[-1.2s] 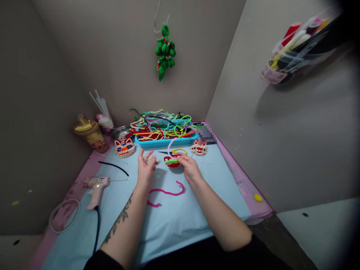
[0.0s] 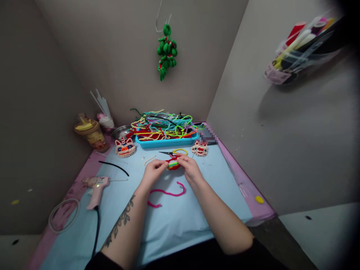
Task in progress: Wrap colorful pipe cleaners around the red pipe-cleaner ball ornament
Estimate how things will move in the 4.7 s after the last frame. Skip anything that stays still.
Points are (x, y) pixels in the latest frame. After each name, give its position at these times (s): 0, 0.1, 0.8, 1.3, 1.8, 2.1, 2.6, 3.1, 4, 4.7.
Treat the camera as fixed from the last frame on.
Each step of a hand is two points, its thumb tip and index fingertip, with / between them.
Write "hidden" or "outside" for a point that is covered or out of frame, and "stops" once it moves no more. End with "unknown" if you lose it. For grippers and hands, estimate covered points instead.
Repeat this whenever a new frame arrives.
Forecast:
right hand: (177, 158)/(177, 161) (177, 159)/(177, 161) (173, 161)/(176, 166) (174, 160)/(176, 165) (178, 157)/(176, 156) (175, 160)/(175, 162) (177, 158)/(176, 161) (180, 156)/(177, 155) (175, 162)/(172, 160) (172, 164)/(171, 167)

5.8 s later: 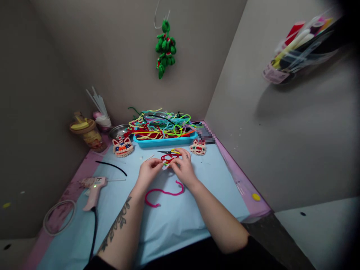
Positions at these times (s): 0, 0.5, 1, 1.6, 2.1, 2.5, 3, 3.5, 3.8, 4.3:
left hand: (164, 164)/(163, 165) (162, 164)/(165, 164) (162, 164)/(165, 164) (166, 165)/(168, 160) (171, 170)/(175, 171) (165, 163)/(167, 163) (168, 165)/(170, 164) (167, 165)/(168, 166) (165, 163)/(168, 164) (163, 162)/(167, 162)

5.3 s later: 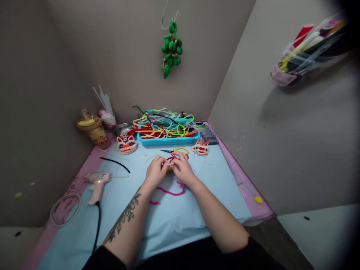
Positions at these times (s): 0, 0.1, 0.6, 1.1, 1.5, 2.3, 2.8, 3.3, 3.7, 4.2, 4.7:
left hand: (169, 162)/(169, 166) (168, 161)/(168, 165) (168, 162)/(168, 163) (173, 166)/(177, 166) (172, 167)/(176, 168) (171, 163)/(173, 164) (170, 162)/(172, 161) (170, 161)/(169, 165) (167, 158)/(167, 163) (172, 162)/(172, 166) (175, 164)/(172, 167)
right hand: (172, 164)/(170, 167) (172, 164)/(171, 165) (172, 165)/(171, 166) (172, 167)/(167, 166) (169, 170)/(164, 168) (175, 165)/(172, 166) (174, 162)/(171, 163) (174, 161)/(172, 160) (177, 159)/(175, 156) (174, 162)/(175, 164) (174, 163)/(175, 165)

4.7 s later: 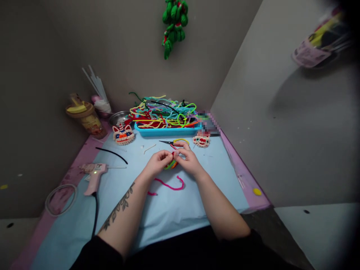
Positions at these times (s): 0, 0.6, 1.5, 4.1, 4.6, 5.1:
red pipe-cleaner ball with colorful stripes: (172, 162) (173, 161) (170, 153) (162, 148) (162, 148) (166, 145)
left hand: (174, 156)/(171, 160) (175, 155)/(171, 161) (172, 152)/(170, 158) (161, 147)/(160, 146) (162, 147)/(160, 145) (164, 149)/(156, 144)

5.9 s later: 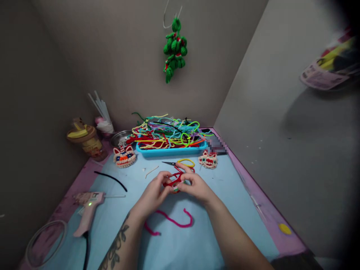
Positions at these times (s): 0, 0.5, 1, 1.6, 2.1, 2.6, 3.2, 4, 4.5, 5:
red pipe-cleaner ball with colorful stripes: (173, 183) (175, 183) (173, 178) (169, 177) (174, 182) (176, 181) (171, 190) (174, 178) stops
left hand: (173, 189)/(173, 178) (168, 183)/(167, 174) (166, 176)/(167, 172) (160, 172)/(158, 169) (165, 177)/(163, 171) (166, 178)/(164, 172) (172, 186)/(167, 174) (170, 184)/(170, 181) (168, 177)/(166, 179) (168, 178)/(160, 181)
right hand: (176, 185)/(181, 187) (194, 168)/(185, 170) (184, 176)/(180, 168) (173, 191)/(179, 161) (171, 199)/(175, 164) (173, 195)/(176, 163) (176, 187)/(173, 183) (179, 177)/(179, 180) (179, 175)/(180, 180) (180, 176)/(179, 175)

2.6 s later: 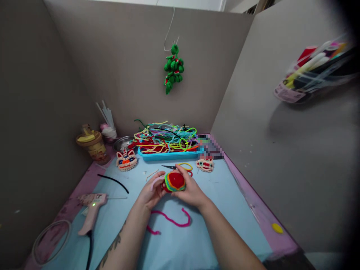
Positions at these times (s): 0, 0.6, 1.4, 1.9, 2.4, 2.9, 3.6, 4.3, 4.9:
red pipe-cleaner ball with colorful stripes: (175, 181) (170, 190) (173, 179) (173, 180) (172, 180) (171, 183) (175, 182) (174, 181) (173, 179)
left hand: (166, 179)/(164, 174) (171, 185)/(167, 175) (170, 184)/(169, 181) (168, 178)/(166, 181) (167, 179)/(160, 181) (168, 181)/(166, 180) (169, 181)/(170, 182) (167, 180)/(168, 182) (164, 178)/(165, 179)
right hand: (172, 195)/(175, 165) (175, 187)/(172, 184) (178, 178)/(178, 181) (178, 177)/(179, 181) (179, 177)/(178, 176) (176, 182)/(173, 184) (179, 177)/(176, 180) (180, 178)/(177, 178) (181, 176)/(178, 177)

